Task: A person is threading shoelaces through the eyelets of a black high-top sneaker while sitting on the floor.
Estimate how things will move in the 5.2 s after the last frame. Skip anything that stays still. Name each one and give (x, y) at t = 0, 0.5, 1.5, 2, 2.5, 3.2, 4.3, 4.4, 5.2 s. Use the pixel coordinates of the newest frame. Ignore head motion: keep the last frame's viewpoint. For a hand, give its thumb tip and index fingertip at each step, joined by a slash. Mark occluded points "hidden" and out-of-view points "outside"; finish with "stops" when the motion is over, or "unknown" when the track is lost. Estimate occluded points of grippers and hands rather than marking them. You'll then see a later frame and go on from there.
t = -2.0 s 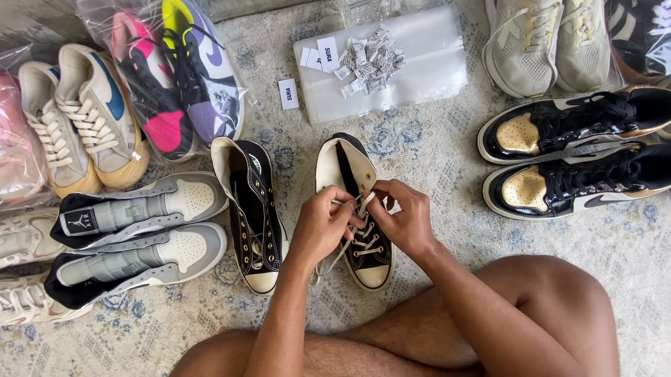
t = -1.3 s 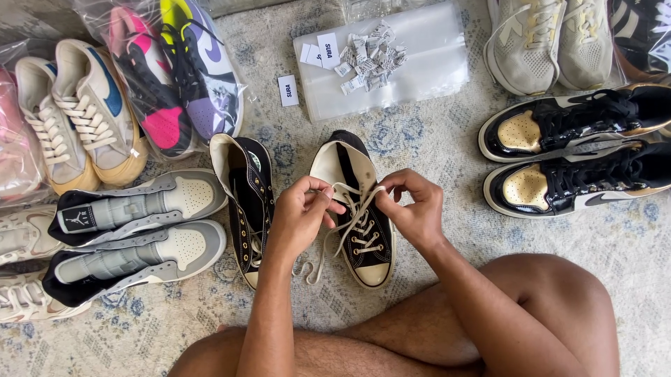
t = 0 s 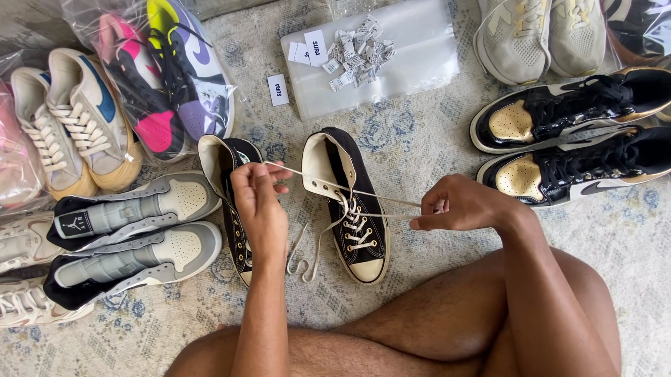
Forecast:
left hand: (258, 167)/(266, 163) (220, 174)/(224, 170) (348, 207)/(348, 200) (350, 209)/(350, 202) (349, 207)/(351, 208) (351, 213)/(356, 209) (341, 188)/(325, 185) (341, 189)/(329, 187) (329, 190)/(333, 195)
right hand: (418, 223)/(433, 229) (417, 192)/(429, 200) (414, 209)/(423, 219) (423, 207)/(428, 222) (437, 200)/(418, 214) (444, 190)/(428, 206) (370, 176)/(368, 181) (373, 174)/(370, 179) (372, 172)/(378, 179)

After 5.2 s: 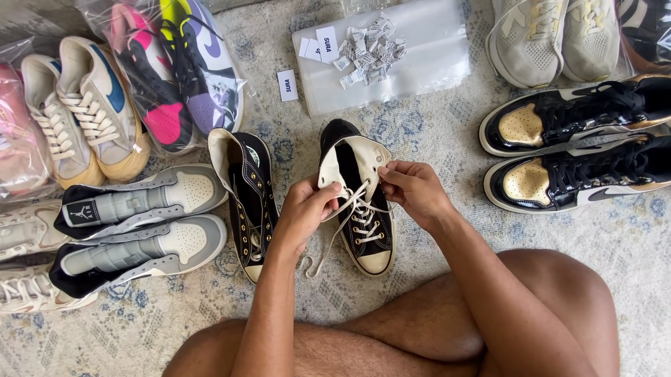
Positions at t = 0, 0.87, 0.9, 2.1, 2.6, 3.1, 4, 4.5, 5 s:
black high-top sneaker: (359, 199) (361, 199) (362, 200) (356, 209) (357, 205) (354, 211) (344, 214) (359, 206) (370, 195)
cream shoelace: (359, 209) (366, 208) (367, 208) (367, 221) (364, 219) (358, 211) (343, 215) (360, 213) (374, 206)
left hand: (337, 186)/(341, 191) (356, 183)/(355, 187) (356, 184)/(355, 192) (348, 184)/(328, 136) (348, 178)/(320, 132) (329, 174)/(306, 149) (322, 177)/(329, 165) (326, 169)/(316, 170) (357, 174)/(334, 151)
right hand: (381, 170)/(386, 177) (386, 160)/(372, 160) (387, 160)/(372, 158) (389, 163)/(371, 170) (392, 158)/(371, 165) (385, 184)/(382, 169) (382, 185)/(367, 156) (372, 183)/(365, 149) (405, 156)/(377, 144)

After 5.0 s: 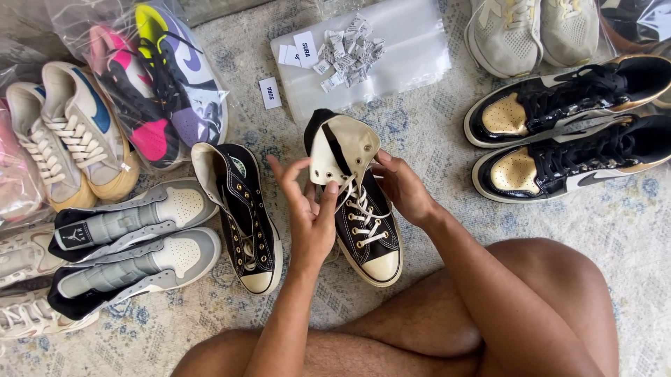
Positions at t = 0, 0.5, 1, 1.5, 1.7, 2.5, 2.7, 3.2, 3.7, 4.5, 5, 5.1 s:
black high-top sneaker: (353, 199) (349, 205) (352, 203) (355, 201) (351, 202) (344, 189) (347, 187) stops
cream shoelace: (359, 209) (356, 215) (359, 208) (359, 203) (353, 204) (346, 194) (347, 190) (343, 189) (352, 198) stops
left hand: (337, 180)/(312, 159) (351, 184)/(343, 176) (339, 185)/(339, 186) (323, 184)/(331, 195) (322, 182)/(328, 196) (323, 177)/(329, 187) (322, 176)/(330, 185) (296, 174)/(307, 181) (319, 207)/(313, 193) (335, 195)/(340, 201) (332, 184)/(337, 194) (334, 187)/(339, 198)
right hand: (386, 157)/(359, 147) (382, 163)/(354, 149) (373, 176)/(356, 151) (368, 185)/(355, 149) (356, 204)/(351, 152) (347, 219)/(348, 151) (353, 220)/(358, 154) (357, 218)/(360, 157) (352, 184)/(366, 159) (355, 173)/(360, 174) (365, 170)/(365, 173) (366, 171)/(366, 175)

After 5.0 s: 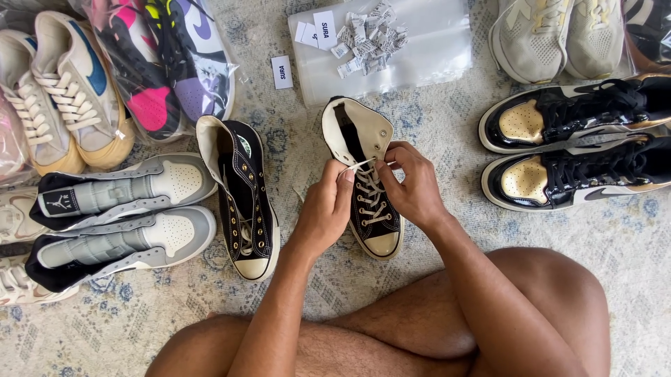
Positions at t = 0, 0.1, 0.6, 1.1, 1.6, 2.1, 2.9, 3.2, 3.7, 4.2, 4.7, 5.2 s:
cream shoelace: (366, 186) (366, 185) (364, 184) (358, 178) (354, 178) (355, 177) (355, 183) (345, 185) (343, 188) (355, 193) stops
left hand: (348, 174)/(351, 185) (350, 177)/(353, 189) (334, 172)/(339, 184) (308, 163)/(316, 172) (282, 158)/(292, 166) (285, 161)/(295, 171) (312, 185)/(321, 197) (293, 176)/(303, 192) (304, 208)/(288, 210) (343, 179)/(335, 177) (331, 170)/(328, 177) (343, 184)/(334, 179)
right hand: (381, 163)/(380, 166) (381, 164)/(381, 168) (374, 184)/(379, 176) (380, 172)/(382, 169) (369, 179)/(373, 156) (376, 167)/(379, 162) (374, 167)/(377, 163) (365, 183)/(366, 176) (360, 186)/(365, 178) (359, 193)/(364, 175) stops

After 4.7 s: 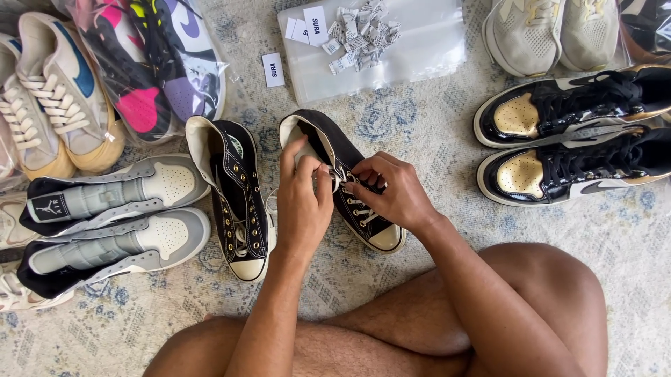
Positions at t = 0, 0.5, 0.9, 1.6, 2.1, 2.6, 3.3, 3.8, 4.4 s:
black high-top sneaker: (344, 180) (344, 179) (343, 181) (342, 181) (341, 181) (338, 180) (345, 184) (352, 184) (343, 208)
cream shoelace: (349, 190) (347, 188) (348, 189) (345, 188) (342, 188) (341, 184) (341, 189) (346, 185) (339, 212)
left hand: (323, 167)/(320, 174) (335, 181)/(327, 176) (334, 174)/(328, 174) (334, 175)/(337, 179) (326, 179)/(325, 179) (324, 178)/(327, 179) (314, 183)/(327, 165) (318, 165)/(330, 161) (301, 180)/(320, 185)
right hand: (352, 187)/(357, 173) (354, 192)/(358, 173) (353, 193)/(357, 175) (352, 196)/(357, 175) (352, 194)/(358, 174) (347, 212)/(353, 153) (353, 218)/(363, 146) (354, 227)/(365, 133) (367, 179)/(346, 176)

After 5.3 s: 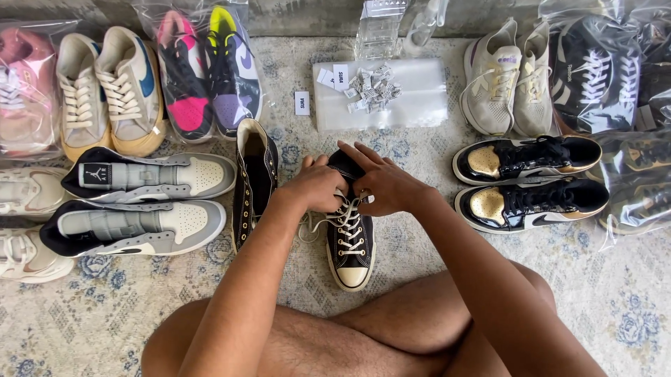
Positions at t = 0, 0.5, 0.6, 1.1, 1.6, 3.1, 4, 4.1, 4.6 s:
cream shoelace: (346, 221) (346, 224) (346, 223) (346, 218) (344, 232) (350, 240) (350, 231) (350, 232) (350, 237)
left hand: (336, 193)/(330, 204) (340, 214)/(335, 194) (341, 216)/(335, 199) (345, 214)/(323, 208) (340, 224)/(332, 224) (369, 276)/(362, 275) (352, 224)/(345, 221) (351, 223)/(346, 222) (351, 224)/(349, 227)
right hand: (362, 208)/(358, 199) (360, 212)/(355, 200) (358, 212)/(355, 200) (363, 205)/(347, 172) (357, 235)/(352, 232) (358, 242)/(352, 250) (348, 260)/(355, 265) (347, 262)/(354, 267) (337, 254)/(357, 249)

